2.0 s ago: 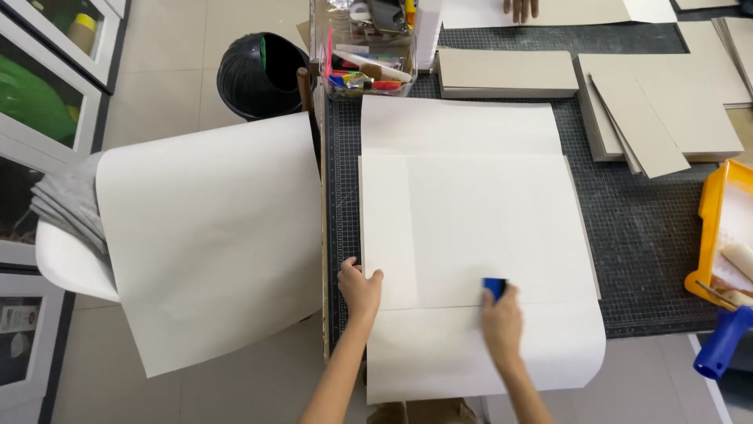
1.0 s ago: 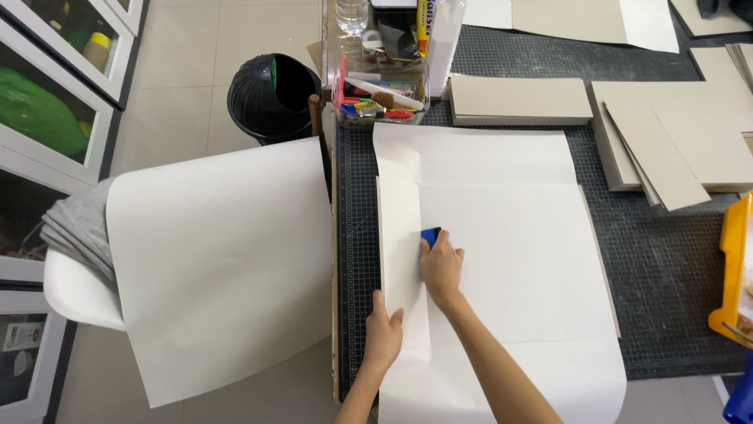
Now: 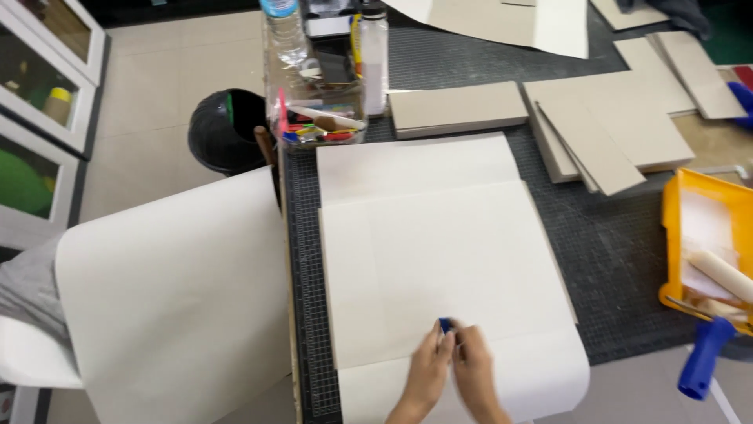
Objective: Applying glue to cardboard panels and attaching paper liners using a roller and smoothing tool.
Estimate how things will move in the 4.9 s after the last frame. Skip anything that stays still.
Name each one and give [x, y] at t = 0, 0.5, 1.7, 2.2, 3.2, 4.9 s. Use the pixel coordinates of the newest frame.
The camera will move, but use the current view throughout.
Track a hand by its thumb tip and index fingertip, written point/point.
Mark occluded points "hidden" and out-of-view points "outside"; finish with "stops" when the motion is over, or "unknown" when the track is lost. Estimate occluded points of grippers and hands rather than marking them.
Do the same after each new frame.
blue plastic squeegee: [446, 326] [461, 316] [474, 212] [454, 187] [503, 244] [457, 187]
large cardboard panel with white paper liner: [445, 277] [437, 276] [437, 266] [430, 266] stops
left hand: [450, 334]/[454, 323] [468, 325]/[444, 298] [477, 221]/[458, 200] [455, 183]/[432, 168] [507, 374]/[510, 341] unknown
right hand: [453, 341]/[450, 321] [549, 293]/[578, 292] [541, 309]/[558, 314] [543, 312]/[559, 293] [523, 248]/[504, 239] [470, 192]/[471, 175]

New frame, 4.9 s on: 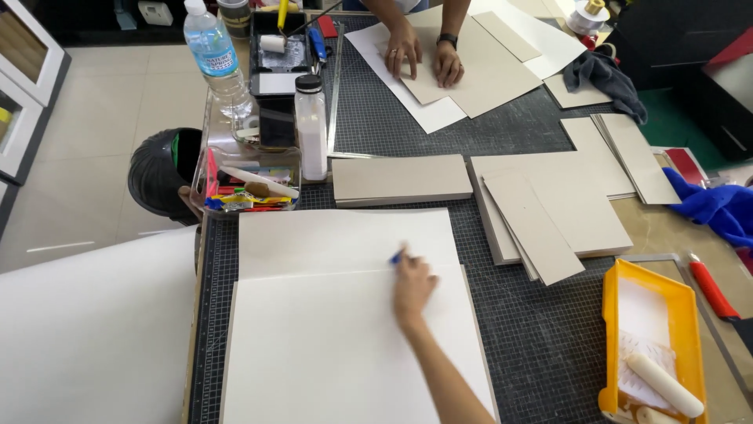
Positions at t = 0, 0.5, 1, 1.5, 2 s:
blue plastic squeegee: [398, 258] [412, 409] [432, 298] [423, 268] [451, 313]
right hand: [411, 263]/[413, 245] [425, 401]/[409, 377] [458, 307]/[433, 288] [435, 275]/[419, 260] [469, 319]/[451, 303]

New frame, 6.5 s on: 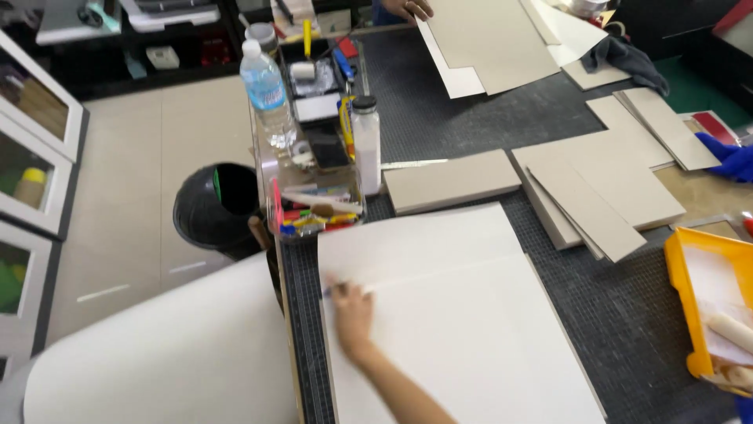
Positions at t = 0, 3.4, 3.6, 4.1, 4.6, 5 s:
blue plastic squeegee: [333, 291] [581, 294] stops
narrow grey cardboard strip: [586, 208] [592, 205] [591, 208] [621, 204] [498, 326] [447, 394]
narrow grey cardboard strip: hidden hidden hidden [589, 213] [486, 328] [421, 399]
right hand: [349, 295]/[341, 281] [583, 252]/[602, 225] [581, 255]/[602, 228] [624, 246]/[627, 234] [519, 386]/[525, 331] outside/[471, 407]

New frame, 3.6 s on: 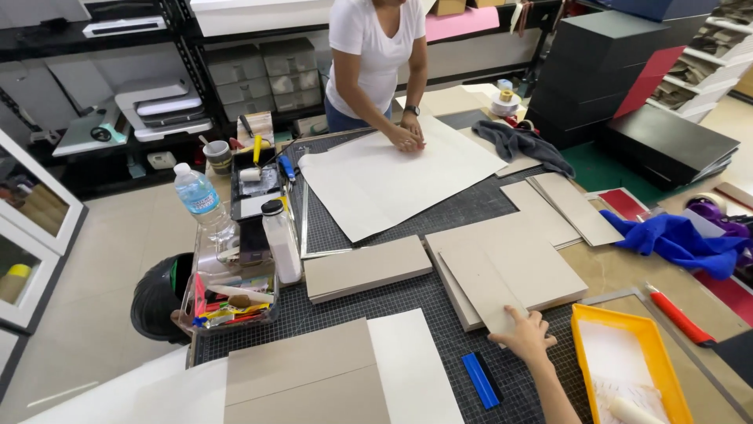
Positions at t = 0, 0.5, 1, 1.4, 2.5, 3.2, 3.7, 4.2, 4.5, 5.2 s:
narrow grey cardboard strip: [485, 289] [490, 287] [392, 420] outside outside outside stops
narrow grey cardboard strip: hidden [475, 296] outside outside outside outside stops
glue roller with blue handle: [635, 412] [635, 412] [635, 412] [635, 412] [635, 412] [635, 412] outside [660, 407] [646, 395] [670, 423]
right hand: [487, 335]/[507, 307] [501, 327]/[512, 313] outside/[432, 422] outside outside outside outside outside outside/[663, 410] outside

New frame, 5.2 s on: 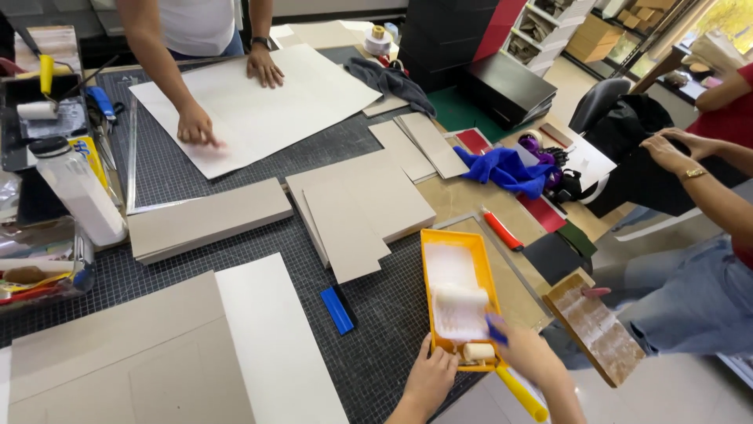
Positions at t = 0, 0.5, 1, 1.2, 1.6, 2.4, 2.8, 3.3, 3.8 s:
glue roller with blue handle: [480, 316] [487, 295] [475, 326] [470, 307] [469, 346] [463, 322] [508, 309] outside outside
left hand: [451, 367]/[455, 354] [449, 371]/[453, 360] [448, 369]/[454, 352] [448, 368]/[453, 355] [449, 369]/[449, 360] [451, 368]/[453, 356] outside outside outside
right hand: [497, 340]/[486, 316] [505, 334]/[505, 308] [507, 352]/[490, 329] [508, 331]/[490, 313] [509, 361]/[498, 357] [506, 334]/[490, 323] [538, 323]/[521, 305] outside outside

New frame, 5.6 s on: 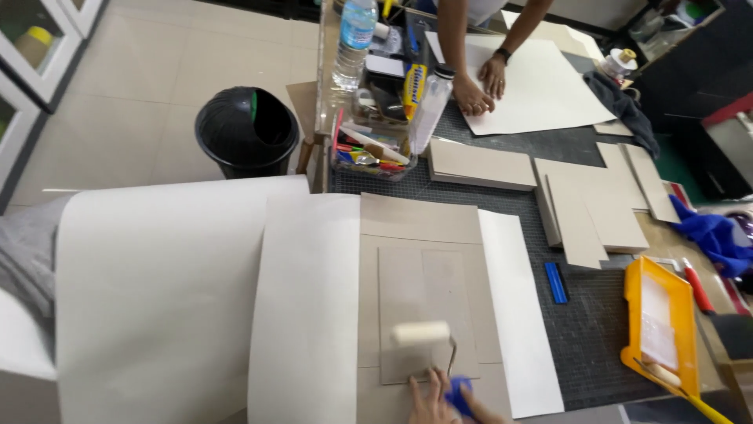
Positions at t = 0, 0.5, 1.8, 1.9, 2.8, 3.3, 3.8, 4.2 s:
glue roller with blue handle: [442, 363] [463, 358] [470, 369] [470, 373] [467, 362] [459, 369] [446, 377] [436, 383]
left hand: [460, 416]/[447, 382] [444, 383]/[441, 374] [429, 352]/[435, 331] [424, 315]/[432, 297] [415, 281]/[414, 277] [413, 284]/[416, 285] stops
right hand: [471, 404]/[473, 370] [468, 375]/[470, 344] [479, 390]/[475, 385] [482, 411]/[481, 386] outside/[476, 401] [454, 423]/[463, 384] unknown

